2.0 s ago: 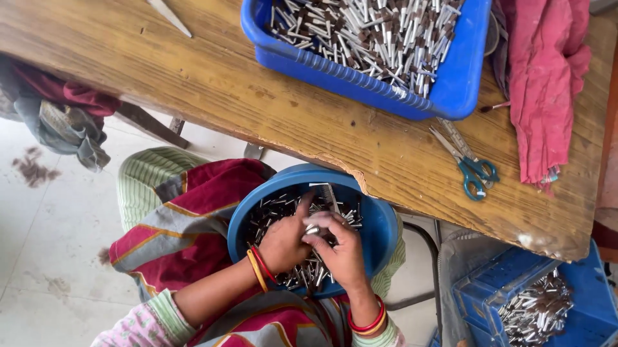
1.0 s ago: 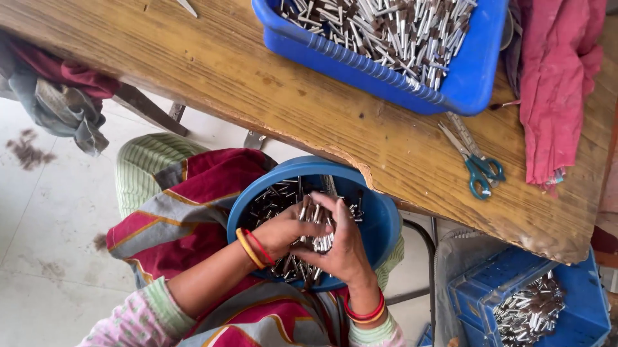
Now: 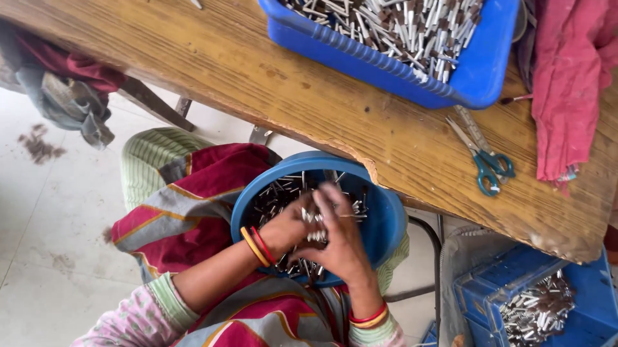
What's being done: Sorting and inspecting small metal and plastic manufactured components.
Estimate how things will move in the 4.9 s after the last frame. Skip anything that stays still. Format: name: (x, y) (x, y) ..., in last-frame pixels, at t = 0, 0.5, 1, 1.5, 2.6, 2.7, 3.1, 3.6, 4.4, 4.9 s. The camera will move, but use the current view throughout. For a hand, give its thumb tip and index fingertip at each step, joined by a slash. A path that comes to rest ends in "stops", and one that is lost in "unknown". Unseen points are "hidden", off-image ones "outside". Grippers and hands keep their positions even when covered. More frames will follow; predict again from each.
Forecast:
bunch of small metal-ferrule brush heads: (314, 224) (319, 243) (342, 218) (315, 278) (289, 238) (287, 229) (300, 233) (306, 233) (310, 232) (305, 227)
grey metal comb: (331, 178) (331, 178) (331, 178) (331, 178) (308, 205) (312, 204) (317, 218) (318, 225) (324, 220) (316, 236)
left hand: (322, 222)/(324, 197) (316, 249)/(331, 206) (304, 246)/(318, 208) (328, 283)/(336, 265) (299, 231)/(305, 220) (296, 220)/(299, 212) (310, 244)/(305, 189) (311, 244)/(302, 184) (315, 248)/(317, 188) (320, 244)/(312, 179)
right hand: (298, 246)/(318, 194) (321, 232)/(329, 234) (369, 204)/(354, 214) (324, 218)/(335, 229) (316, 219)/(321, 205) (324, 219)/(326, 206) (328, 227)/(317, 217) (331, 226)/(324, 218) (334, 221)/(329, 215) (332, 220)/(327, 215)

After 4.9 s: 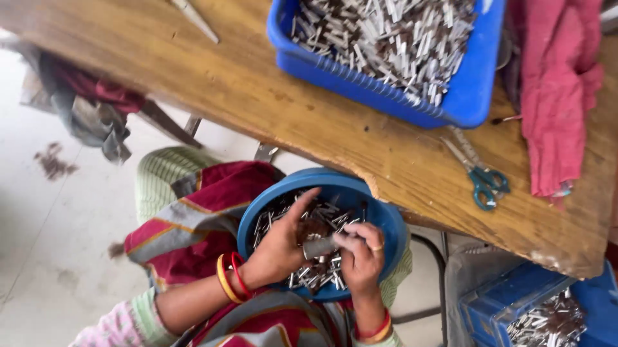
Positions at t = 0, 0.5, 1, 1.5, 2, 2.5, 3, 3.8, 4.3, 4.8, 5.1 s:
bunch of small metal-ferrule brush heads: (313, 237) (313, 238) (314, 269) (295, 273) (284, 256) (300, 250) (302, 244) (314, 249) (317, 246) (321, 246) (318, 250)
grey metal comb: (323, 247) (335, 244) (321, 216) (321, 216) (321, 216) (321, 216) (321, 216) (329, 226) stops
left hand: (328, 254)/(319, 190) (331, 261)/(329, 198) (319, 269)/(324, 249) (306, 266)/(313, 248) (292, 244)/(295, 229) (311, 240)/(315, 220) (308, 235)/(314, 213) (322, 259)/(318, 197) (326, 260)/(319, 196) (329, 260)/(324, 198) (326, 264)/(328, 206)
right hand: (339, 231)/(335, 226) (341, 236)/(337, 230) (300, 281)/(303, 243) (281, 282)/(284, 241) (314, 186)/(315, 180) (379, 242)/(372, 239) (438, 238)/(443, 230) (334, 235)/(329, 230) (335, 233)/(331, 225) (338, 233)/(334, 226) (336, 239)/(331, 227)

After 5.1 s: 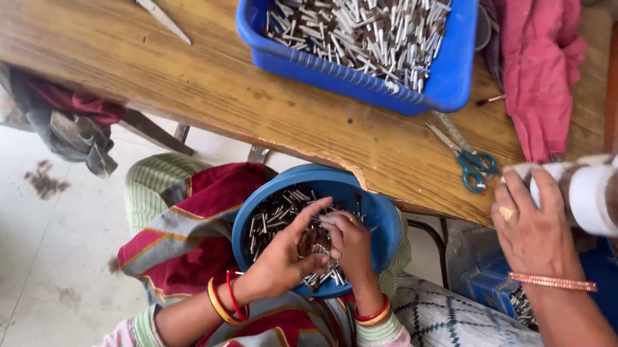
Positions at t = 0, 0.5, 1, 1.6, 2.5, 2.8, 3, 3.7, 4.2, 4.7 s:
bunch of small metal-ferrule brush heads: (314, 244) (314, 267) (309, 254) (335, 234) (290, 253) (290, 238) (297, 236) (301, 234) (307, 237) (318, 242)
grey metal comb: (329, 221) (337, 230) (337, 230) (337, 230) (314, 233) (327, 224) (311, 230) (317, 249) (327, 243) (324, 223)
left hand: (323, 258)/(322, 199) (326, 253)/(325, 230) (313, 262)/(314, 220) (303, 257)/(318, 239) (298, 244)/(304, 229) (302, 235)/(302, 205) (305, 248)/(297, 194) (321, 253)/(310, 191) (323, 252)/(317, 198) (328, 257)/(321, 193)
right hand: (333, 233)/(327, 221) (296, 286)/(302, 240) (298, 277)/(305, 235) (349, 220)/(348, 233) (315, 240)/(314, 225) (333, 235)/(333, 228) (327, 238)/(318, 231) (328, 235)/(324, 228) (332, 234)/(326, 228) (324, 236)/(324, 225)

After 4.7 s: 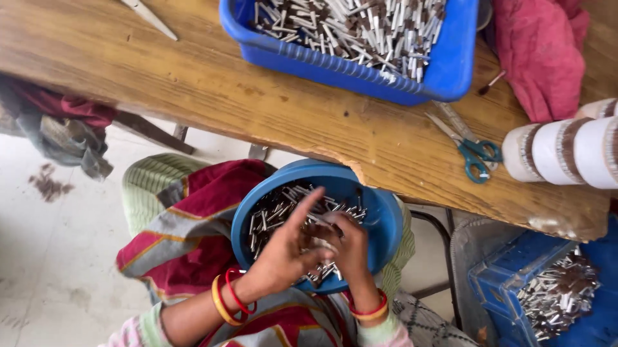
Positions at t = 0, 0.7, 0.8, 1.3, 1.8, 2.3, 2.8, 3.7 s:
bunch of small metal-ferrule brush heads: (317, 241) (309, 233) (315, 243) (305, 261) (295, 268) (289, 232) (309, 247) (301, 233)
grey metal comb: (323, 221) (317, 237) (331, 216) (326, 217) (326, 217) (318, 226) (328, 222) (324, 241)
left hand: (327, 256)/(318, 191) (322, 253)/(315, 195) (324, 259)/(321, 199) (316, 243)/(319, 229) (302, 262)/(309, 245) (299, 227)/(302, 209) (317, 259)/(311, 193) (314, 248)/(304, 185)
right hand: (323, 234)/(324, 222) (332, 232)/(329, 228) (331, 230)/(327, 222) (296, 267)/(303, 229) (279, 278)/(281, 234) (319, 234)/(318, 224) (334, 227)/(324, 219) (331, 228)/(325, 224)

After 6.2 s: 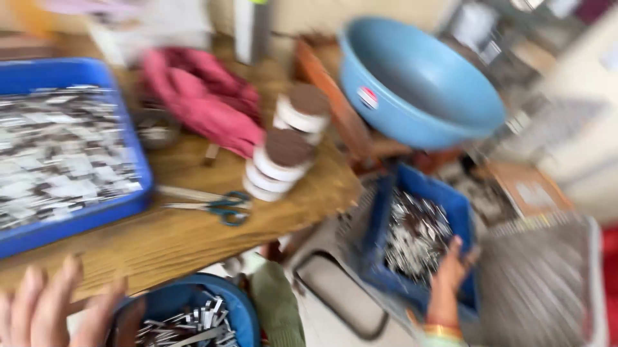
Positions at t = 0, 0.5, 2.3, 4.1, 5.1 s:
bright blue tray of brush heads: (43, 154) outside (93, 180) stops
small teal-handled scissors: (212, 206) (212, 206) (135, 230) hidden hidden
white-wrapped round bundle of brown bristles: (286, 154) (286, 154) (60, 262) hidden hidden
left hand: (114, 294)/(85, 263) (12, 201)/outside (103, 270)/(36, 218) unknown
right hand: (455, 237)/(466, 236) (259, 185)/(289, 142) (139, 251)/(127, 223) unknown

